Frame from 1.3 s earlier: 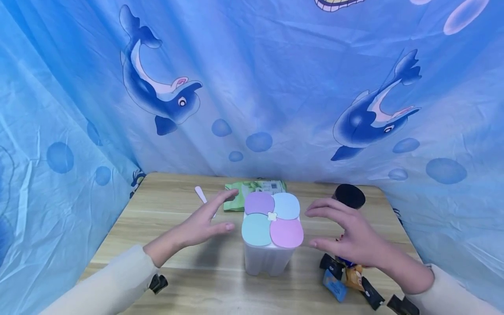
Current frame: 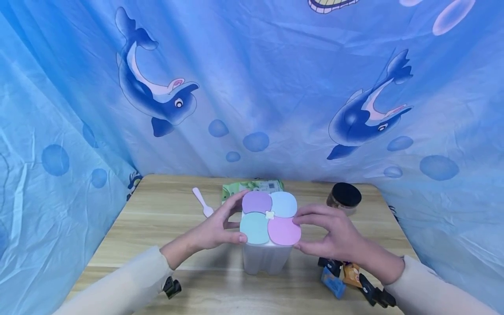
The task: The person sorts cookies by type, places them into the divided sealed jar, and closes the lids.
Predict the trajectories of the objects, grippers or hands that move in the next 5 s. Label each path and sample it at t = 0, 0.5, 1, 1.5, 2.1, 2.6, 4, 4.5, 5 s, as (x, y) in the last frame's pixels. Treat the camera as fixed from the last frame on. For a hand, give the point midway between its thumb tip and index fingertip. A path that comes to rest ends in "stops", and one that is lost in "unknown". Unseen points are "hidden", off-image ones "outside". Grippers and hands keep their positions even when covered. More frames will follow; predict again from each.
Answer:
red wrapped cookie: hidden hidden hidden (348, 246) (348, 246) (348, 246) (347, 239) (347, 239) (346, 225)
left hand: (245, 212) (245, 213) (246, 214) (248, 210) (273, 220) stops
right hand: (290, 236) (293, 230) (290, 217) (289, 209) (288, 207) (290, 207) (349, 238) (348, 243) (349, 226)

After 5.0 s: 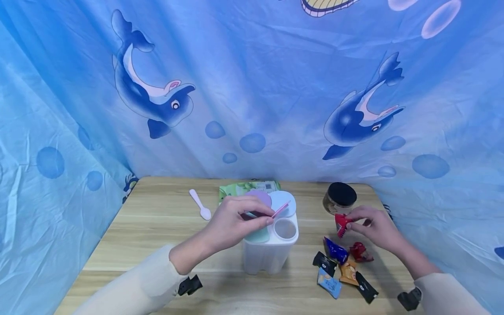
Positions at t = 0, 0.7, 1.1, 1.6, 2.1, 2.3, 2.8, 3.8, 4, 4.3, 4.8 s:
red wrapped cookie: (342, 224) (311, 213) (292, 217) (282, 221) (282, 221) (283, 223) (286, 225) hidden hidden hidden hidden
right hand: (344, 225) (316, 215) (295, 221) (286, 234) (284, 235) (285, 239) (282, 229) (284, 231) (299, 221) (321, 221) (355, 236)

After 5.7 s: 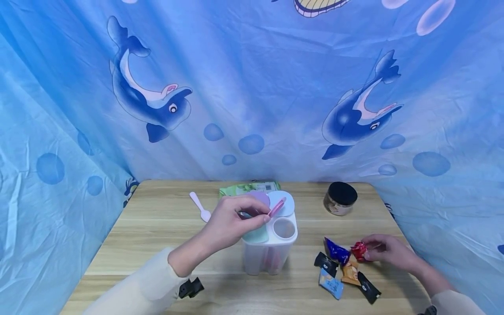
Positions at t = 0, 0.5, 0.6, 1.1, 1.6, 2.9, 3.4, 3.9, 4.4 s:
red wrapped cookie: (360, 251) (360, 251) (362, 250) (356, 225) (331, 211) (281, 226) (276, 228) stops
right hand: (361, 252) (361, 252) (362, 250) (358, 226) (331, 212) (280, 232) (278, 236) stops

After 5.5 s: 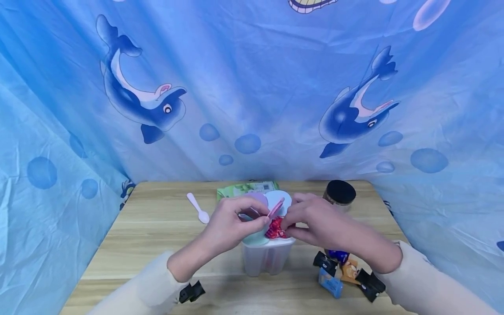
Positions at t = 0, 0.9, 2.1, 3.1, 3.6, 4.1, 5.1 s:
dark blue wrapped cookie: (337, 255) (337, 255) (337, 255) (340, 250) (339, 251) (339, 240) (296, 223)
right hand: (280, 236) (281, 236) (345, 251) (338, 257) (339, 255) (339, 238) (315, 214)

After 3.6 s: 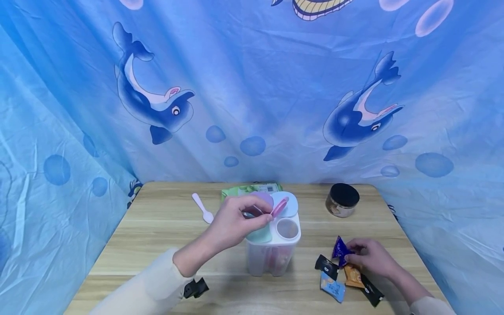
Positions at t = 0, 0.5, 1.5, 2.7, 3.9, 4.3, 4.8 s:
dark blue wrapped cookie: (341, 250) (341, 237) (304, 214) (287, 228) (289, 223) (286, 230) (284, 230)
right hand: (342, 256) (342, 239) (318, 213) (283, 233) (288, 226) (284, 228) (285, 236)

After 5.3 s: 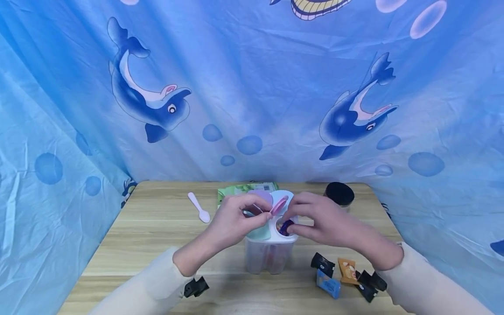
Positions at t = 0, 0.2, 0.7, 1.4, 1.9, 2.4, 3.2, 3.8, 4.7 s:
left hand: (267, 216) (268, 215) (269, 216) (243, 205) (244, 213) (244, 214) (243, 213) (230, 245) (232, 252)
right hand: (283, 229) (288, 207) (280, 202) (293, 221) (297, 237) (290, 230) (293, 221) (295, 197) (301, 209)

